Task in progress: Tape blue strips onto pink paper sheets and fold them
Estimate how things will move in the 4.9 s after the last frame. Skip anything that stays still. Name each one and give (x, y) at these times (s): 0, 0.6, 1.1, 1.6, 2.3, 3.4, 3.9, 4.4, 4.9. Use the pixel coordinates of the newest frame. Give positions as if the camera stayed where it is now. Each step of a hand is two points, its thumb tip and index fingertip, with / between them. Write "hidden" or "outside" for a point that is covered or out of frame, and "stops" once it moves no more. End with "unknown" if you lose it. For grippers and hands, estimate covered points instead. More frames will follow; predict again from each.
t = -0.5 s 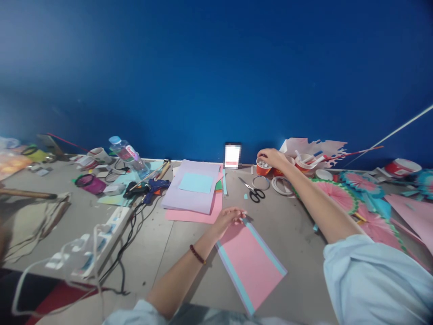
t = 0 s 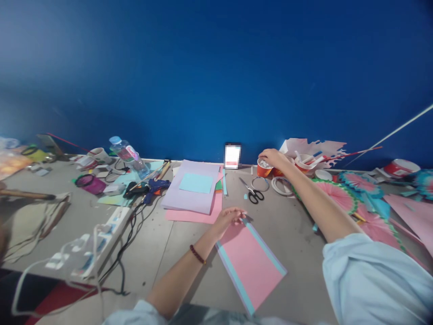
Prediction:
right hand: (262, 157)/(257, 158) (262, 156)/(258, 154) (249, 204)/(246, 203) (254, 213)/(249, 214) (257, 210)/(257, 210) (257, 211)/(256, 212) (267, 188)/(266, 185) (272, 161)/(267, 159) (250, 208)/(248, 207)

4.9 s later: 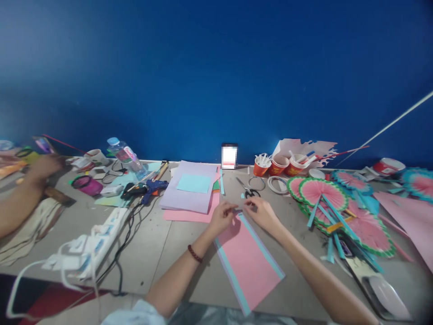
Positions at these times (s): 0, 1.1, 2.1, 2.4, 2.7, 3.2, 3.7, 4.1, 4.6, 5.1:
left hand: (233, 212)/(240, 208) (236, 213)/(246, 212) (239, 217)/(247, 212) stops
right hand: (246, 205)/(244, 204) (247, 212)/(247, 214) (249, 210)/(248, 213) (249, 210)/(248, 212) (248, 211)/(251, 211) (249, 210)/(246, 211) (249, 212)/(246, 213) stops

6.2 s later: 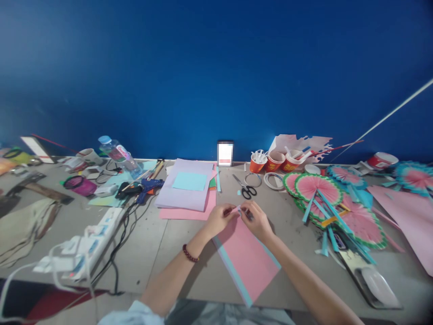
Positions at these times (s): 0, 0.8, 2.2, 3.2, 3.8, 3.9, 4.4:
pink paper sheet with blue edge strips: (246, 255) (245, 255) (245, 260) (246, 259) (246, 253) (248, 251) (244, 244)
left hand: (240, 212)/(240, 212) (240, 211)/(238, 211) (240, 213)/(235, 219) (240, 214)/(235, 221) (239, 214)/(234, 220) (239, 214)/(233, 218) (235, 210)/(228, 215)
right hand: (243, 211)/(240, 209) (241, 210)/(239, 211) (237, 213)/(236, 213) (239, 210)/(242, 216) (243, 207)/(245, 211) (245, 205)/(248, 209) (250, 199)/(246, 201)

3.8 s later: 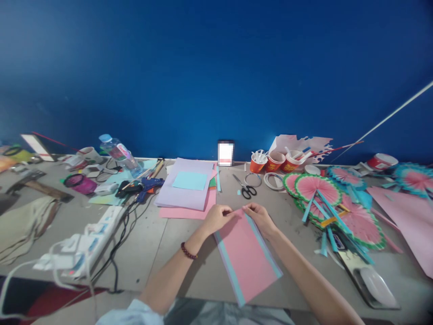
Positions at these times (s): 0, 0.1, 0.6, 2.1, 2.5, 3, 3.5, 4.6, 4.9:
pink paper sheet with blue edge strips: (246, 253) (248, 250) (244, 243) (240, 239) (242, 232) (248, 199) (240, 207) stops
left hand: (239, 213)/(234, 219) (239, 214)/(233, 218) (235, 210)/(228, 214) (226, 203)/(228, 196) (228, 200)/(227, 195) (230, 191)/(229, 191) (225, 229)/(227, 230) (233, 226)/(233, 227) (230, 224)/(232, 226)
right hand: (243, 207)/(245, 211) (245, 205)/(248, 209) (250, 198)/(246, 201) (249, 204)/(250, 207) (255, 200)/(258, 205) (278, 195)/(274, 192) (260, 232)/(254, 233) (259, 229)/(259, 232) (258, 229)/(261, 231)

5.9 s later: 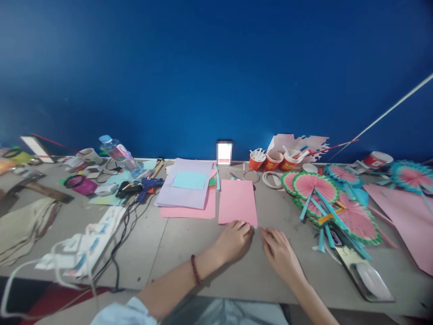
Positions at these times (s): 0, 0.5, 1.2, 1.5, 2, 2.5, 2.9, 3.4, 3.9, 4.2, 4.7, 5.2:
left hand: (249, 238)/(254, 233) (250, 237)/(254, 233) (248, 238)/(255, 230) (248, 238)/(255, 229) (247, 237)/(251, 227) (238, 236)/(243, 226) (229, 235)/(234, 225) (225, 233)/(232, 225) (224, 223)/(229, 220) (221, 220)/(226, 223) (227, 234)/(237, 227) (231, 245)/(236, 227)

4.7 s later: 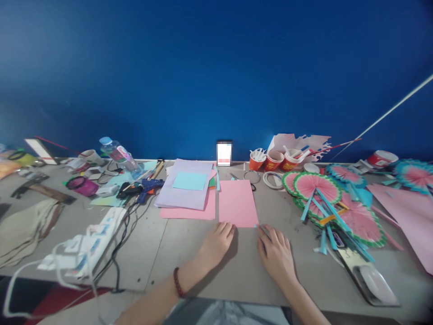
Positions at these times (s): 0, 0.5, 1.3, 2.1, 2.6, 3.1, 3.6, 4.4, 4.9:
pink paper sheet with blue edge strips: (237, 202) (237, 202) (237, 203) (237, 205) (237, 204) (237, 203) (237, 204) (237, 204) (233, 210)
left hand: (226, 236)/(236, 229) (230, 247)/(236, 229) (233, 247)/(234, 227) (241, 250)/(238, 227) (232, 246)/(235, 226) (230, 247)/(233, 227) (218, 233)/(224, 219) (222, 217)/(222, 219) (223, 205)/(211, 190)
right hand: (261, 238)/(257, 227) (262, 239)/(256, 227) (251, 244)/(245, 229) (249, 245)/(244, 230) (248, 245)/(248, 229) (250, 246)/(248, 229) (256, 236)/(249, 227) (250, 226)/(249, 229) (246, 211)/(243, 211)

